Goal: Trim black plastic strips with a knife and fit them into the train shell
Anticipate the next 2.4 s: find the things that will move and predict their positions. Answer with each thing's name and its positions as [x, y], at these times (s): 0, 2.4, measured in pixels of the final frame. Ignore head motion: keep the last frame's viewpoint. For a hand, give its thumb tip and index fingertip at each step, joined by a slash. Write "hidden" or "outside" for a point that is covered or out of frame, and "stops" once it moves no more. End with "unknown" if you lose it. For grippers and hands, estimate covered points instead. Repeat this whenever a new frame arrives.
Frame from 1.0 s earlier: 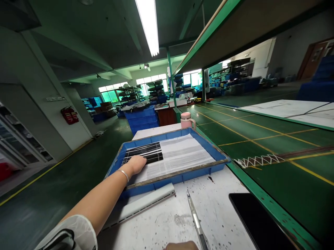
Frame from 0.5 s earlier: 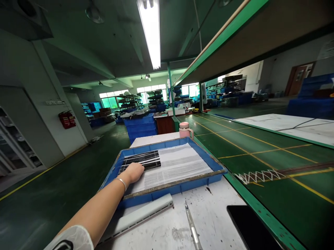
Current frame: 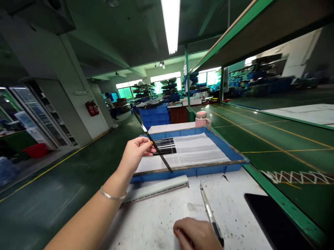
black plastic strip: [152, 141] outside
left hand: [153, 141]/[152, 145] outside
right hand: [175, 229]/[173, 233] outside

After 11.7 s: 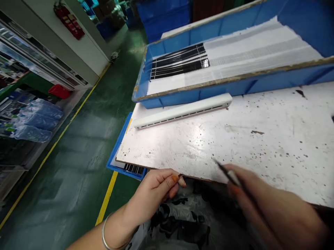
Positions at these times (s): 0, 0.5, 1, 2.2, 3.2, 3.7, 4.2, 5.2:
craft knife: [234, 179] [203, 193] [197, 190] stops
left hand: [180, 172]/[185, 188] [183, 177]/[186, 191] [182, 176]/[182, 193] [180, 178]/[178, 196] stops
right hand: [237, 189]/[224, 165] [211, 204]/[198, 197] [220, 210]/[200, 194] [210, 202]/[197, 189] [212, 210]/[199, 198] [215, 207]/[203, 199] [214, 211]/[202, 205] [214, 210]/[203, 205]

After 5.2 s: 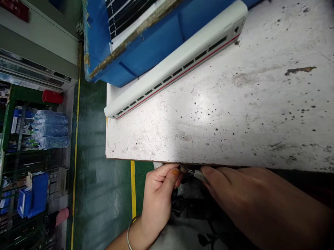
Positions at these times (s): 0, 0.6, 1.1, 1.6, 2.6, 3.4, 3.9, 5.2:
black plastic strip: [180, 167] [180, 167] [180, 167] [179, 166] [180, 167] [180, 167] [180, 167] [170, 173]
left hand: [177, 165]/[176, 188] [177, 165]/[175, 188] [176, 165]/[175, 188] [175, 165]/[177, 187] [176, 165]/[176, 187] [176, 165]/[177, 187] [176, 166]/[177, 186] [169, 168]/[182, 181]
right hand: [223, 195]/[209, 192] [226, 198]/[209, 186] [225, 196]/[209, 193] [224, 194]/[209, 190] [224, 194]/[211, 197] [225, 192]/[209, 191] [222, 198]/[203, 175] [210, 177]/[211, 190]

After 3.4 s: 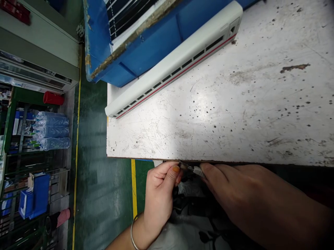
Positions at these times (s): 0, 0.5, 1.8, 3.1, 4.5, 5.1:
black plastic strip: [180, 165] [180, 164] [170, 169] [185, 170] [185, 166] [185, 165]
craft knife: [198, 171] [197, 170] [203, 169] [216, 180] [206, 172] [205, 171]
left hand: [176, 162]/[177, 184] [176, 164]/[177, 183] [168, 164]/[182, 178] [188, 170]/[194, 179] [187, 165]/[182, 186] [186, 165]/[181, 187]
right hand: [224, 188]/[208, 187] [221, 193]/[203, 172] [209, 174]/[211, 186] [215, 189]/[226, 195] [212, 180]/[213, 193] [211, 179]/[205, 182]

